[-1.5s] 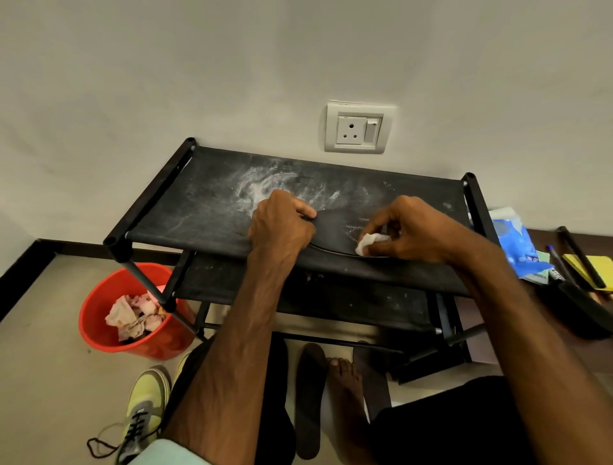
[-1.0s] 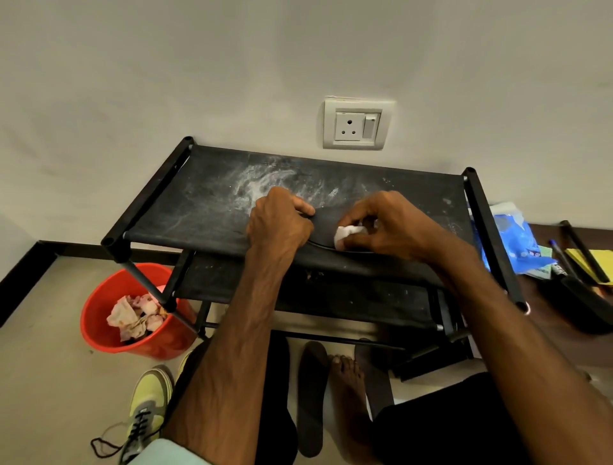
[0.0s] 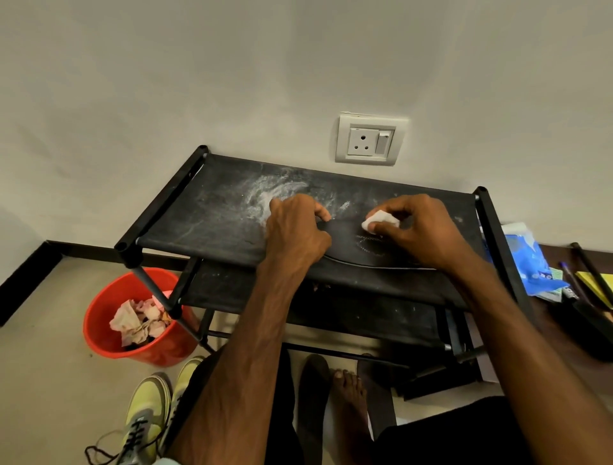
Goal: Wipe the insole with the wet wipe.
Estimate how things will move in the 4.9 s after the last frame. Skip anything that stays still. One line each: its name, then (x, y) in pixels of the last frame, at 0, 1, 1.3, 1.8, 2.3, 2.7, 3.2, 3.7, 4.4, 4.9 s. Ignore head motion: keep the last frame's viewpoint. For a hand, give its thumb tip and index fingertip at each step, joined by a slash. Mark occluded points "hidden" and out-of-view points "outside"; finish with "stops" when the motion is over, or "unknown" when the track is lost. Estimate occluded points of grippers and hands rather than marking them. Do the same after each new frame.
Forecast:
white wet wipe: (380, 221) (353, 233) (348, 217) (349, 218) (387, 215) (372, 217) (382, 253) (383, 250) (394, 252) (393, 249)
left hand: (323, 233)/(329, 216) (336, 241)/(334, 221) (337, 237)/(330, 219) (337, 237)/(329, 219) (336, 236)/(329, 220) (338, 237)/(340, 215) (347, 240)/(348, 213) stops
right hand: (371, 225)/(367, 217) (350, 238)/(345, 233) (341, 225)/(336, 214) (346, 224)/(339, 214) (377, 222)/(374, 216) (367, 220)/(360, 214) (376, 260)/(365, 255) (376, 258)/(369, 253) (388, 263)/(380, 254) (386, 258)/(378, 251)

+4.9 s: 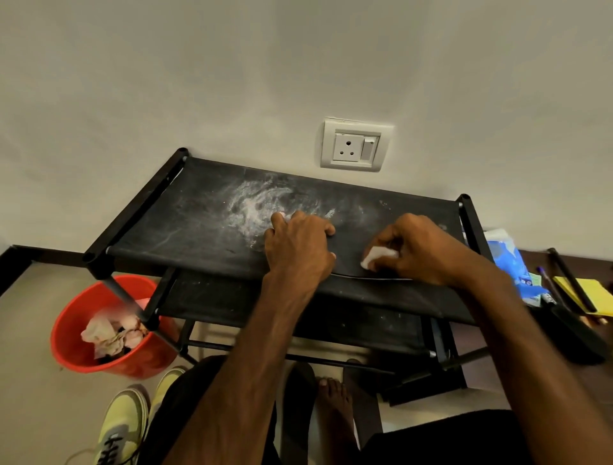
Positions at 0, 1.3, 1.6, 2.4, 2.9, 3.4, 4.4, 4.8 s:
white wet wipe: (378, 257) (394, 269) (383, 237) (401, 232) (374, 234) (372, 242) (374, 255) (378, 251)
black insole: (370, 256) (371, 258) (371, 255) (373, 254) (359, 256) stops
left hand: (334, 250)/(334, 222) (334, 249)/(335, 222) (334, 249)/(335, 222) (385, 276)/(380, 232) (354, 263)/(350, 236) stops
right hand: (372, 266)/(364, 258) (386, 277)/(380, 266) (374, 244)/(370, 237) (389, 234)/(389, 228) (368, 239)/(362, 233) (365, 248)/(363, 239) (369, 261)/(363, 255) (369, 259)/(364, 251)

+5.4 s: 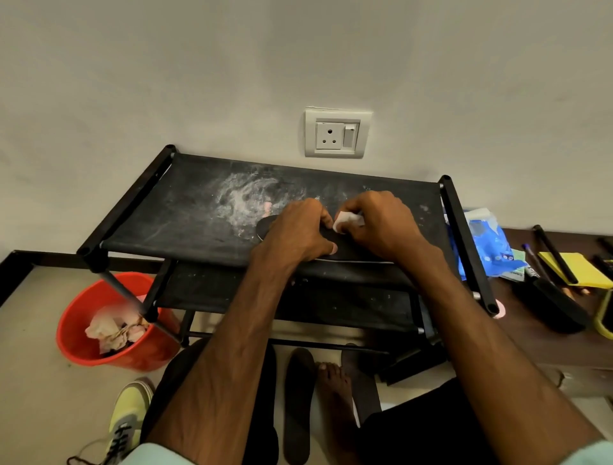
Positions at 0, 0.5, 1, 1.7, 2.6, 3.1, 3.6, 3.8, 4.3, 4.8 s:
white wet wipe: (348, 221) (357, 245) (378, 207) (379, 216) (363, 229) (370, 246) (376, 252) (371, 225) (374, 229) (380, 236)
left hand: (335, 247)/(334, 222) (336, 246)/(332, 222) (335, 246)/(331, 223) (358, 257)/(348, 219) (341, 256)/(340, 223) stops
right hand: (341, 227)/(338, 217) (347, 253)/(348, 242) (367, 209)/(367, 201) (369, 218)/(369, 206) (354, 237)/(355, 227) (362, 252)/(362, 242) (370, 259)/(369, 251) (361, 232)/(363, 221) (367, 236)/(367, 224) (371, 242)/(372, 232)

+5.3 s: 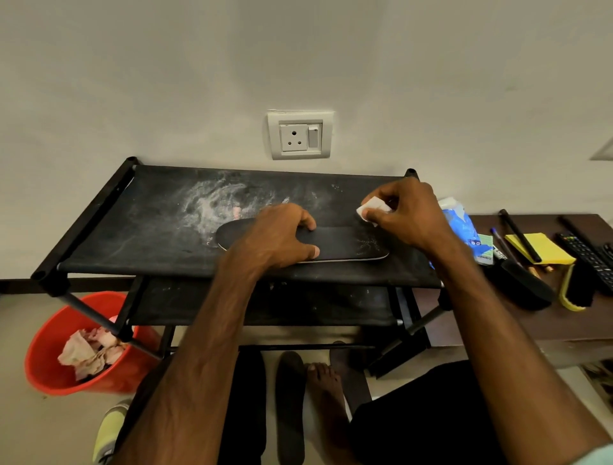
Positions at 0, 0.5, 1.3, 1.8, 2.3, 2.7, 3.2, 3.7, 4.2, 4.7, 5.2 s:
white wet wipe: (374, 208) (373, 214) (367, 228) (349, 229) (365, 246) (358, 232) (358, 249) (362, 252) (354, 232) (342, 248) (341, 231)
black insole: (302, 242) (296, 241) (286, 242) stops
left hand: (318, 252)/(313, 226) (343, 262)/(330, 224) (328, 262)/(321, 226) stops
right hand: (363, 210)/(365, 206) (365, 218)/(363, 211) (366, 235)/(356, 230) (344, 236)/(338, 231) (360, 254)/(357, 247) (351, 240)/(349, 234) (351, 258)/(350, 252) (356, 259)/(353, 250) (343, 239)/(343, 233) (335, 255)/(332, 248) (332, 238)/(330, 230)

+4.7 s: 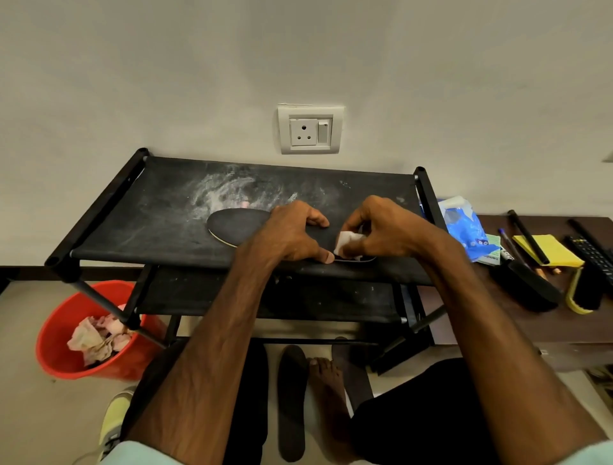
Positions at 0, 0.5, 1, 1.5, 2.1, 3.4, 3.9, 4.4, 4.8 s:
white wet wipe: (349, 244) (349, 226) (389, 200) (370, 232) (362, 229) (376, 223) (370, 249) (354, 250) (355, 240)
left hand: (334, 258)/(328, 222) (334, 257)/(329, 221) (334, 256)/(327, 221) (335, 256)/(328, 220) (268, 243)/(258, 202) (309, 252)/(302, 218) (309, 255)/(303, 226) (297, 244)/(303, 221) (298, 244)/(304, 222)
right hand: (342, 250)/(339, 242) (340, 233)/(338, 225) (381, 202)/(380, 200) (364, 238)/(356, 233) (360, 232)/(352, 229) (373, 226)/(364, 222) (367, 254)/(358, 249) (354, 256)/(343, 255) (353, 246)/(345, 241)

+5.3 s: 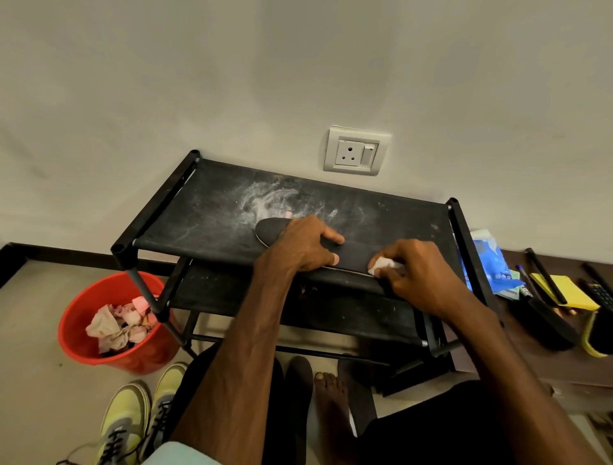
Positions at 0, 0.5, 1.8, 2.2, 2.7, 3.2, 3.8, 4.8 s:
white wet wipe: (383, 266) (359, 263) (342, 245) (340, 231) (331, 237) (318, 234) (307, 238) (289, 211)
left hand: (339, 259)/(345, 237) (323, 251)/(338, 234) (322, 251)/(311, 222) (313, 250)/(310, 221) (299, 252)/(291, 214) (300, 251)/(288, 210) (289, 254)/(271, 206) (290, 255)/(265, 204)
right hand: (382, 271)/(373, 267) (361, 268)/(349, 265) (341, 249)/(332, 248) (339, 235)/(331, 236) (326, 242)/(321, 243) (314, 238)/(310, 239) (302, 246)/(297, 240) (282, 220)/(283, 220)

